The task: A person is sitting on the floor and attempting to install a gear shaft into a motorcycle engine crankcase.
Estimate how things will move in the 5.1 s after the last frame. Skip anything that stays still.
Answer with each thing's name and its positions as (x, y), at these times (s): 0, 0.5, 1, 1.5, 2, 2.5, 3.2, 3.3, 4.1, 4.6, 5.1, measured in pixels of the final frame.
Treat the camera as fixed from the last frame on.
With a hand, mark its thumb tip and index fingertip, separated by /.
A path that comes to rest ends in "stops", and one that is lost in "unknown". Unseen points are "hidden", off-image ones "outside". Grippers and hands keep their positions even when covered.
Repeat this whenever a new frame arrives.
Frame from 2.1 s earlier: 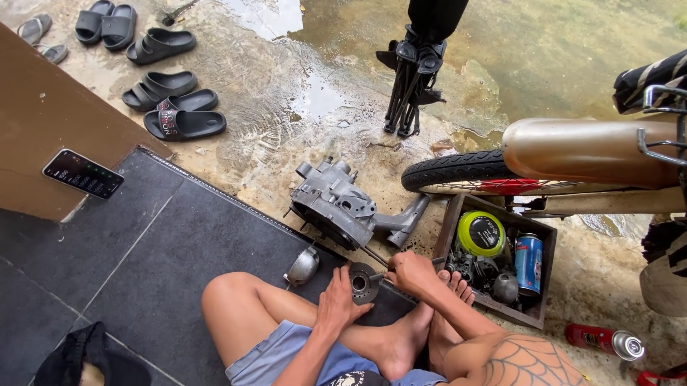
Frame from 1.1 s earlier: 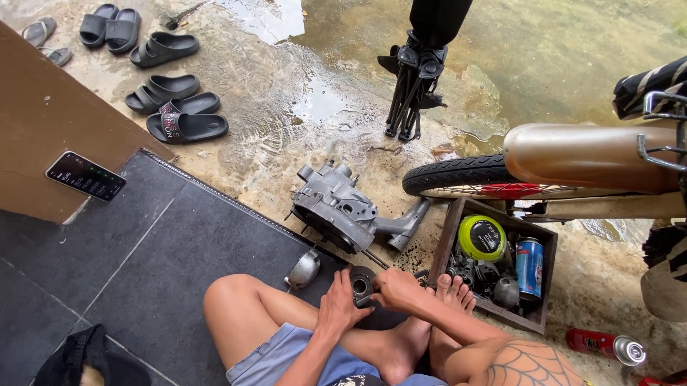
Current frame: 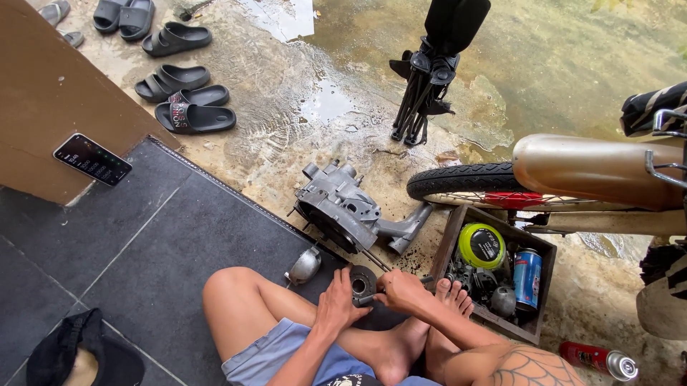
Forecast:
dark-handled wire brush: (391, 291) (399, 281) (393, 286) (388, 290) (400, 276) (385, 297) (389, 268) (390, 269) (398, 279) (394, 274) (387, 297)
right hand: (377, 299)/(381, 292) (381, 286)/(390, 285) (380, 291)/(387, 289) (372, 295)/(378, 291) (384, 276)/(396, 282) (368, 302)/(371, 300) (373, 268)/(384, 270) (375, 268)/(387, 275) (382, 283)/(388, 282) (378, 274)/(387, 276) (371, 303)/(374, 300)

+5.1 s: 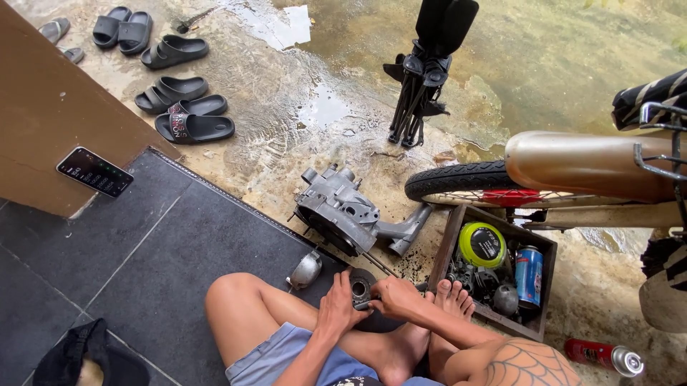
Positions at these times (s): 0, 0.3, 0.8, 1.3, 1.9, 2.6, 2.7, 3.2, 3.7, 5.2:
dark-handled wire brush: (388, 297) (399, 272) (399, 271) (386, 296) (388, 269) (398, 279) (401, 278) (391, 289) (400, 278) (394, 285)
right hand: (372, 304)/(375, 300) (383, 276)/(395, 281) (379, 272)/(390, 276) (373, 300)/(378, 295) (372, 271)/(385, 272) (383, 286)/(390, 285) (385, 283)/(390, 283) (375, 297)/(381, 291) (384, 285)/(386, 283) (379, 294)/(379, 290)

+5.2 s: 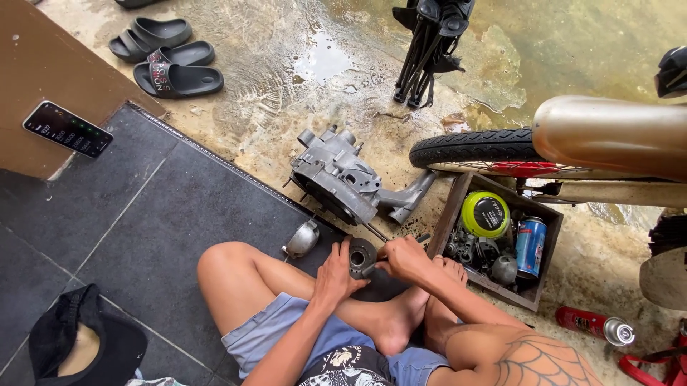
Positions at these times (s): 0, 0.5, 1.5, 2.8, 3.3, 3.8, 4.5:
dark-handled wire brush: (393, 257) (394, 254) (389, 249) (385, 250) (385, 250) (377, 260) (388, 250)
left hand: (367, 284)/(350, 237) (365, 284)/(350, 237) (363, 267)/(344, 248) stops
right hand: (377, 266)/(377, 262) (369, 270)/(380, 250) (375, 248)/(370, 241) (369, 250)/(367, 248) (367, 250)/(365, 247) (363, 262)/(359, 259) (371, 247)/(367, 241)

